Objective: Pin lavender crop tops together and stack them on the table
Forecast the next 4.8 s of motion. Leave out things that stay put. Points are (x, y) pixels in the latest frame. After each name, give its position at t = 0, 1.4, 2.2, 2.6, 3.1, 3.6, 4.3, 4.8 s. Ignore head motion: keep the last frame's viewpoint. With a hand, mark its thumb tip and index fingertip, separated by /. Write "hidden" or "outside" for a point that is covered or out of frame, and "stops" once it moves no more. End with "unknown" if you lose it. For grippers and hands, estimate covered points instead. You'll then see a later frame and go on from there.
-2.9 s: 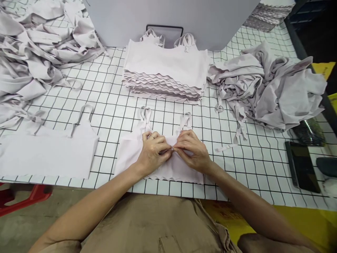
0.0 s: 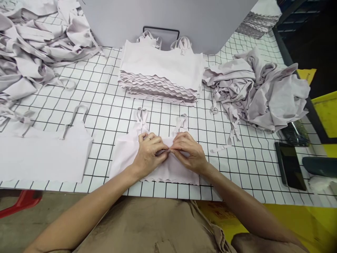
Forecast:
lavender crop top with thin straps: (157, 160) (162, 162) stops
left hand: (166, 149)/(167, 152) (173, 151)/(171, 153) (175, 146)/(170, 148) (175, 147)/(171, 150) (174, 147)/(170, 151) stops
right hand: (172, 149)/(169, 152) (177, 153)/(172, 156) (173, 149)/(174, 152) (174, 150)/(177, 154) (171, 152)/(176, 154) (171, 149)/(176, 152) (173, 150)/(178, 157) (174, 150)/(178, 158)

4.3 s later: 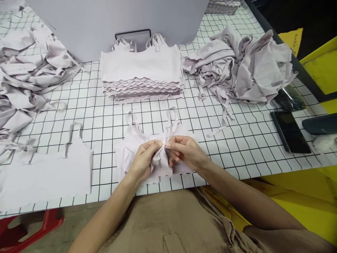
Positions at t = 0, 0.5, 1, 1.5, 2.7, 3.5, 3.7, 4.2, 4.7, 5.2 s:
left hand: (166, 143)/(163, 151) (165, 142)/(163, 150) (164, 142)/(162, 149) (164, 142)/(162, 150) (179, 151)/(176, 161) (126, 153)/(128, 149) (136, 157)/(133, 157) (127, 153)/(130, 149) (127, 163)/(125, 159) (136, 180)/(139, 164)
right hand: (165, 144)/(173, 149) (166, 144)/(173, 151) (167, 143)/(173, 150) (165, 144)/(172, 150) (174, 115)/(186, 114) (193, 146)/(195, 148) (183, 138)/(183, 135) (185, 154)/(189, 147) (195, 164)/(197, 165) (185, 180)/(183, 155)

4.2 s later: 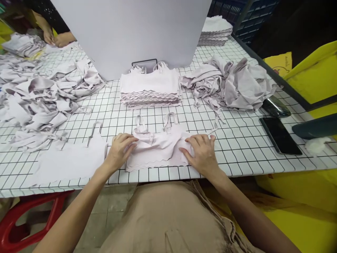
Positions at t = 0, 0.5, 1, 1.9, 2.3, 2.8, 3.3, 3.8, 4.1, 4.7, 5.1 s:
lavender crop top with thin straps: (159, 148) (160, 149) (159, 149) (165, 151) (164, 150) (160, 151) stops
lavender crop top with thin straps: (249, 84) (249, 84) (249, 84) (249, 84) (249, 84) (249, 84) (249, 84) (249, 84) (249, 84) (247, 85) (287, 62)
left hand: (135, 143)/(138, 141) (134, 151)/(133, 148) (141, 167)/(144, 153) (147, 155)/(152, 146) (147, 154)/(151, 147) (151, 157)/(143, 137) (172, 156)/(169, 136) (144, 156)/(136, 136) (139, 146)/(132, 127) (129, 154)/(131, 141) (173, 112)/(174, 102)
right hand: (181, 147)/(185, 143) (190, 157)/(192, 158) (181, 169)/(180, 148) (136, 117)/(140, 116) (134, 122)/(135, 121) (168, 168)/(167, 142) (160, 137)/(156, 118) (186, 156)/(186, 136) (219, 113)/(221, 112) (272, 52)/(265, 60) unknown

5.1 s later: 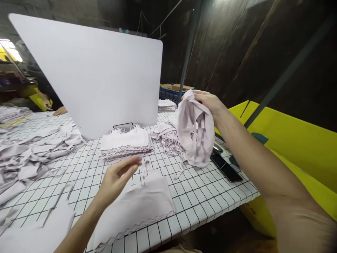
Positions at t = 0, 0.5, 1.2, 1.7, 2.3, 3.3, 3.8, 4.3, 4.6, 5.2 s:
lavender crop top with thin straps: (195, 129) (144, 144) (131, 162) (138, 168) (137, 160) (131, 167) (133, 146) (124, 142) (120, 161) (123, 166)
left hand: (140, 164)/(141, 156) (129, 129)/(129, 137) (124, 166)/(129, 145) (114, 156)/(119, 167) (124, 146)/(127, 154) (132, 142)/(131, 147) (114, 160)/(116, 160) (82, 124)/(78, 137) (120, 128)/(116, 133) (110, 143)/(109, 148)
right hand: (184, 94)/(184, 97) (152, 133)/(153, 130) (145, 146)/(140, 141) (144, 140)/(145, 146) (140, 129)/(141, 127) (132, 153)/(127, 134) (138, 124)/(144, 119) (148, 122)/(150, 123) (124, 132)/(125, 130) (111, 146)/(121, 144)

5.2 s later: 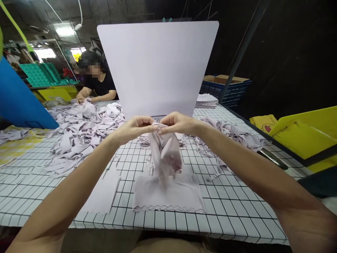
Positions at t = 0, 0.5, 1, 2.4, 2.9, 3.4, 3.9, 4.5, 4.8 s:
lavender crop top with thin straps: (165, 152) (169, 133) (168, 127) (170, 182) (169, 192) (168, 191) (168, 191) (168, 187) (173, 186)
left hand: (159, 129)/(156, 134) (142, 123)/(142, 128) (135, 110)/(130, 115) (135, 188)/(142, 188) (154, 204)/(154, 181) (142, 182)/(137, 181) (143, 180)/(140, 182) (145, 176)/(143, 172) (160, 195)/(157, 173)
right hand: (160, 132)/(166, 133) (189, 115)/(192, 117) (202, 111)/(206, 108) (206, 184)/(203, 187) (190, 223)/(186, 188) (196, 184)/(203, 190) (197, 181)/(201, 186) (193, 175)/(194, 174) (187, 180)/(185, 165)

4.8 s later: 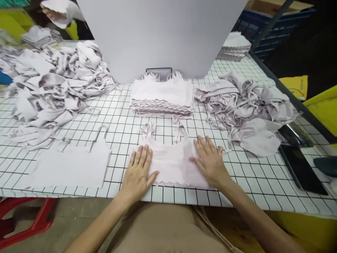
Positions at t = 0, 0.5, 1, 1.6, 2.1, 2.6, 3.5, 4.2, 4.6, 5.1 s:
lavender crop top with thin straps: (173, 163) (172, 165) (169, 167) (173, 172) (170, 173) (170, 172) (169, 168) (167, 172) (167, 166) (165, 166)
left hand: (157, 170)/(154, 150) (156, 169)/(156, 151) (155, 166)/(153, 148) (156, 138)/(159, 138) (152, 137)/(158, 137) (156, 148)/(157, 147) (151, 137)/(152, 139) (152, 148)/(152, 148) (154, 154)/(152, 148) (155, 153)/(155, 153)
right hand: (190, 156)/(190, 139) (150, 115)/(152, 115) (156, 98)/(155, 106) (170, 149)/(161, 145) (160, 172)/(164, 171) (155, 141)/(159, 146) (156, 156)/(153, 160) (152, 148)/(148, 149) (155, 142)/(154, 144) (157, 149)/(156, 151)

